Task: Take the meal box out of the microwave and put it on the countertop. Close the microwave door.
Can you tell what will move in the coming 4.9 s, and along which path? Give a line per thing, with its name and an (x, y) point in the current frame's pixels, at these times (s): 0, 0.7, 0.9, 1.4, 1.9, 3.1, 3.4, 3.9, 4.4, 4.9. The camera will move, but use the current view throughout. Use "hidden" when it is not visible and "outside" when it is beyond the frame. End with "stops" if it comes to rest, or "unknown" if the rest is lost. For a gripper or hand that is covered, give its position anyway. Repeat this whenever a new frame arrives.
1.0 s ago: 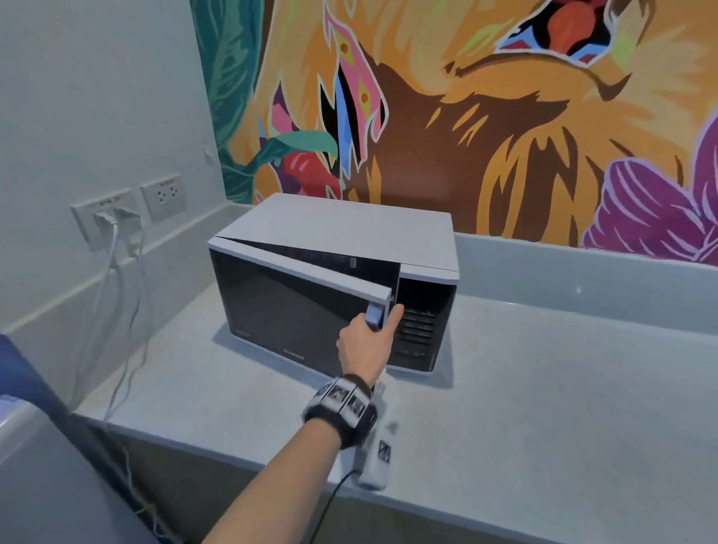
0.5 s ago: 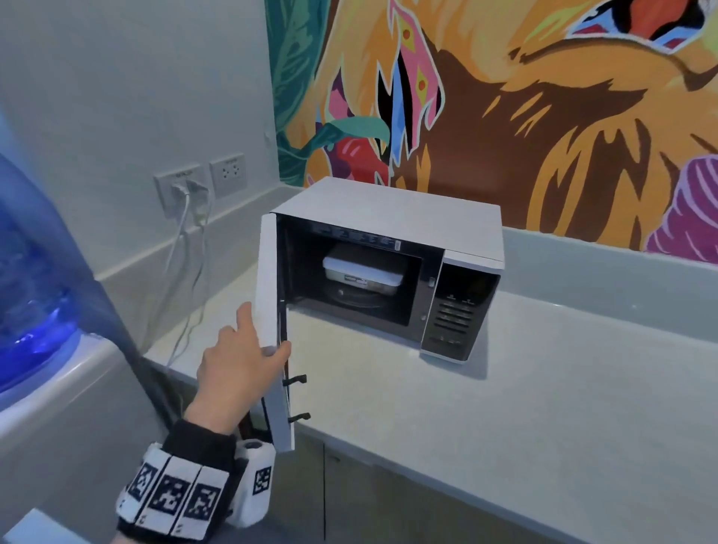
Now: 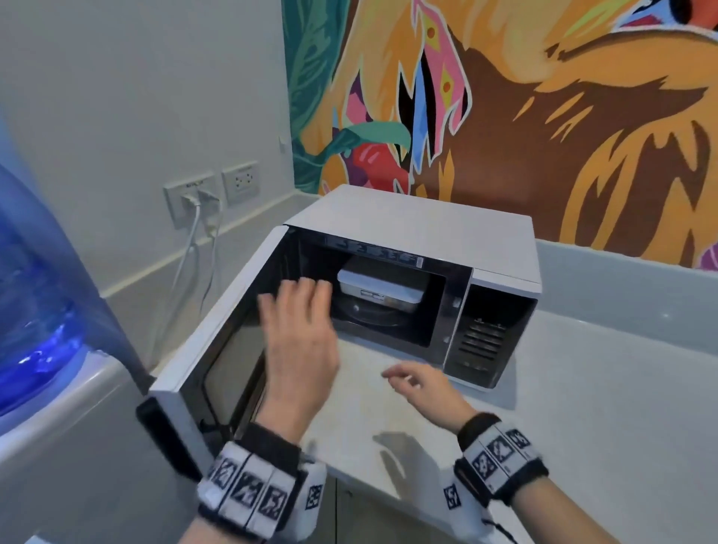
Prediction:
black microwave door with white edge: (224, 352) (240, 319) (240, 319) (240, 319) (240, 319) (240, 319) (250, 351) (356, 304) (354, 300) (358, 298)
white-lidded meal box: (381, 284) (376, 294) (375, 296) (371, 302) (413, 406) (594, 471) stops

